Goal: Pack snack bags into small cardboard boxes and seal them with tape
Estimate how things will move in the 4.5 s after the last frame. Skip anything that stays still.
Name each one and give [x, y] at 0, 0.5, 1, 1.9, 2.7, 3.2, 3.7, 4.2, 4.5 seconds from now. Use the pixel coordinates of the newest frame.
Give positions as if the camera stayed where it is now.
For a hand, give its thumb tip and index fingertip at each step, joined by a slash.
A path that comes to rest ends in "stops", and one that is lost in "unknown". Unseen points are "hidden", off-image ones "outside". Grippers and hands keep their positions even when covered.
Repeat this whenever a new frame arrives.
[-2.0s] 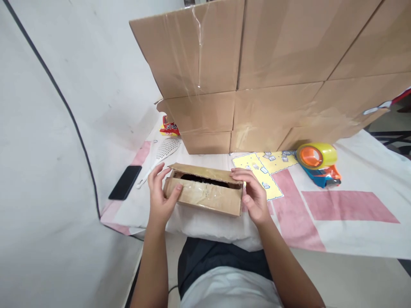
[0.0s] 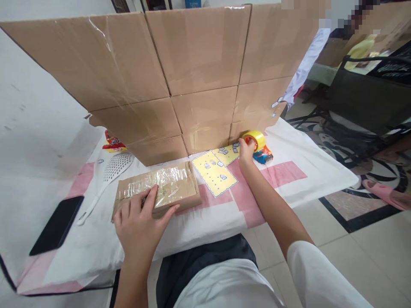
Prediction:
orange and blue tape dispenser with yellow roll: [257, 145] [254, 159] [256, 161] [242, 160] [236, 156] [240, 160] [240, 165] [246, 168] [247, 168]
left hand: [172, 201]/[155, 187] [171, 202]/[155, 186] [177, 208]/[173, 195] [241, 175]/[233, 158] [230, 170]/[232, 174] [237, 175]/[236, 178] [238, 181]/[231, 167] [238, 191]/[235, 189] [237, 197]/[234, 194]
right hand: [241, 139]/[244, 137] [253, 163]/[262, 156] [268, 164]/[265, 149] [244, 154]/[237, 150] [232, 159]/[226, 158] [240, 152]/[237, 154] [250, 148]/[239, 155] [261, 147]/[242, 154] [268, 145]/[245, 154]

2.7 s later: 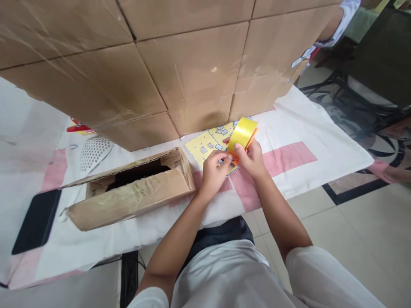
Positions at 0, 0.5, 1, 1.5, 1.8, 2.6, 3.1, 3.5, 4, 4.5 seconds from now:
orange and blue tape dispenser with yellow roll: [240, 139] [244, 145] [244, 150] [250, 153] [252, 153] [247, 153] [242, 154] [239, 154] [237, 162] [249, 153]
strip of clear tape: hidden hidden hidden [239, 179] [242, 187] [234, 181] [229, 187] [231, 193] [236, 190] [244, 184]
left hand: [231, 156]/[233, 160] [239, 162]/[238, 165] [240, 169]/[232, 151] [240, 181]/[237, 178] [238, 188]/[235, 185] [233, 189]/[233, 186] [231, 187]/[230, 189] [234, 192]/[230, 194] [235, 184]/[235, 189] [242, 183]/[243, 188]
right hand: [235, 144]/[227, 142] [245, 135]/[241, 136] [259, 129]/[243, 136] [274, 126]/[246, 135] [283, 123]/[250, 135] [277, 122]/[253, 132] unknown

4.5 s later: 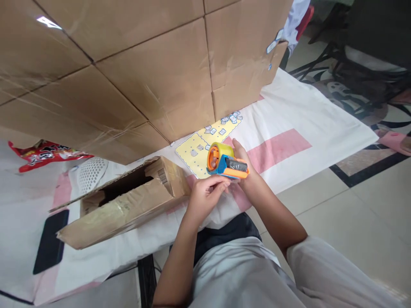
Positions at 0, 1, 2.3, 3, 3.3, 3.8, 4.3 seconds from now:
small cardboard box: [125, 203] [125, 203] [139, 196] stops
orange and blue tape dispenser with yellow roll: [235, 150] [257, 129] stops
strip of clear tape: [231, 184] [215, 187] [185, 212] [139, 187] [125, 189] [137, 189] [114, 206]
left hand: [228, 183]/[231, 188] [215, 180]/[216, 180] [123, 209]/[110, 197] [126, 210]/[124, 200] [125, 209]/[124, 200] stops

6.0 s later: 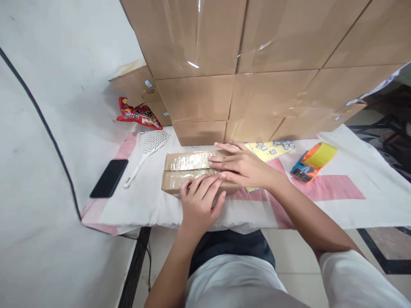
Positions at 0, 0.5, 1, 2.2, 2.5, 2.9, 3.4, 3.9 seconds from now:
small white and blue sticker: hidden hidden hidden [248, 162] [239, 169] [236, 171] [236, 169] [232, 170]
left hand: [222, 191]/[223, 179] [221, 187]/[223, 179] [219, 185]/[224, 179] [217, 185]/[216, 171] [217, 187]/[215, 171] [218, 185]/[214, 169] [216, 186]/[211, 172] [213, 186]/[210, 172]
right hand: [220, 176]/[210, 168] [222, 174]/[210, 163] [231, 160]/[219, 152] [249, 164]/[249, 160] [240, 170]/[241, 164] [239, 174]/[233, 171] [243, 184]/[233, 172] [238, 182]/[228, 166]

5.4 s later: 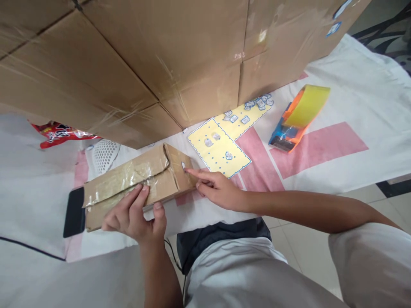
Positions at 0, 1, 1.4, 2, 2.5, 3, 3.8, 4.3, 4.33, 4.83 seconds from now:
small cardboard box: [139, 187] [137, 184] [138, 186] [137, 185] [134, 185] [135, 186] [134, 184] [122, 203] [123, 203] [197, 157]
left hand: [156, 202]/[146, 188] [155, 201]/[146, 187] [155, 201]/[146, 187] [155, 201]/[145, 187] [155, 200]/[144, 186] [154, 200]/[144, 187] [154, 199]/[143, 185] [154, 210]/[144, 199] [154, 211]/[144, 201] [149, 218]/[140, 215]
right hand: [198, 185]/[182, 168] [197, 185]/[180, 165] [197, 183]/[182, 164] [197, 184]/[180, 162] [194, 185]/[177, 161] [197, 185]/[179, 168] [193, 182]/[177, 165] [181, 222]/[168, 151] [179, 223]/[167, 151] [256, 210]/[336, 101]

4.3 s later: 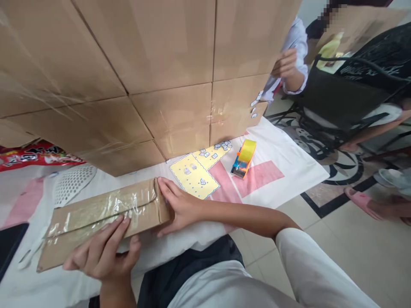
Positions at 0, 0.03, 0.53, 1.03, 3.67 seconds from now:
small cardboard box: [106, 221] [106, 221] [183, 174] [292, 137] [275, 119]
left hand: [133, 232]/[126, 218] [132, 233]/[126, 220] [122, 246]/[114, 241] [130, 234]/[131, 228] [134, 229]/[137, 224]
right hand: [159, 240]/[157, 174] [158, 242]/[157, 174] [219, 206]/[245, 149] [285, 150]/[335, 139] [258, 108]/[259, 115]

